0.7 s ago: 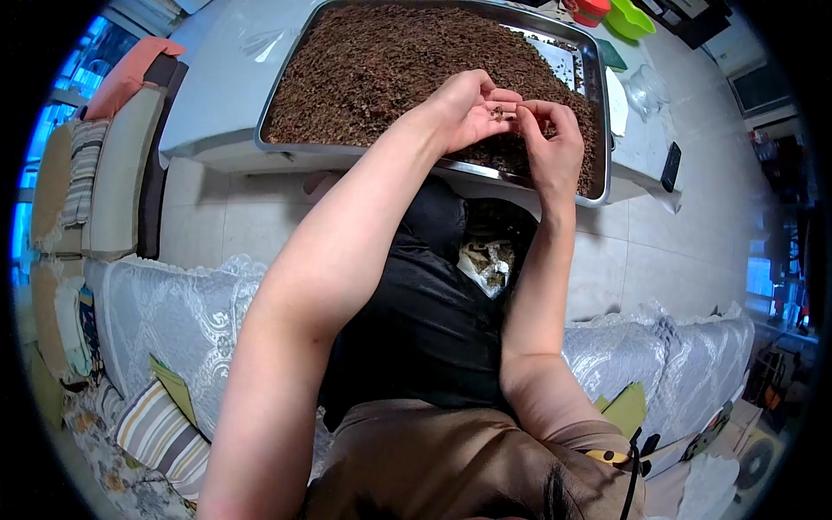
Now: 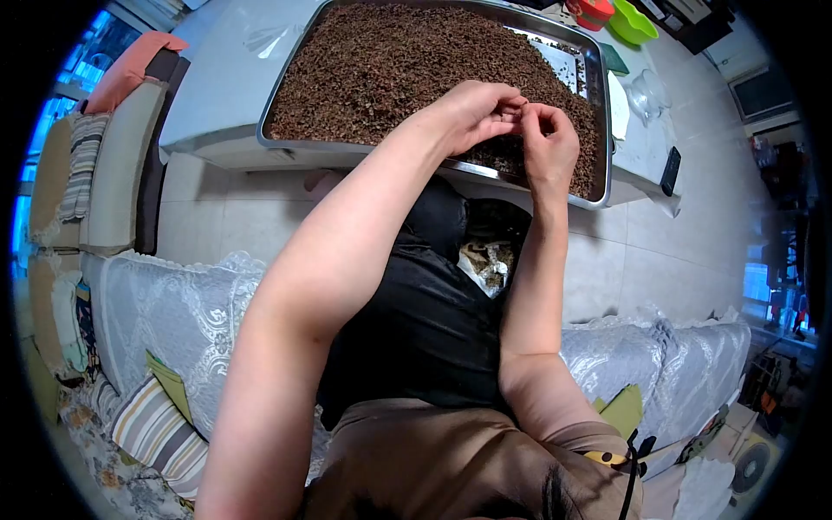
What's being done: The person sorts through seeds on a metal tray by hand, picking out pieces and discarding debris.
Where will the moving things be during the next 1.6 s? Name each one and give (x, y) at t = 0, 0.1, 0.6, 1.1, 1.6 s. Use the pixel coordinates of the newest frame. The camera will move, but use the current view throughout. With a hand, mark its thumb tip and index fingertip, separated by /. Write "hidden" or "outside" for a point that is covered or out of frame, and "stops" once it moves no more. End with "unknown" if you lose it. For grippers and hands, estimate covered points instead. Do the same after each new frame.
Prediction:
left hand: (514, 88)/(526, 103) (528, 97)/(529, 107) (525, 85)/(529, 94) (493, 78)/(512, 82) (493, 70)/(525, 88)
right hand: (528, 108)/(529, 110) (533, 107)/(532, 108) (541, 101)/(535, 103) (522, 134)/(520, 136) (535, 126)/(535, 112)

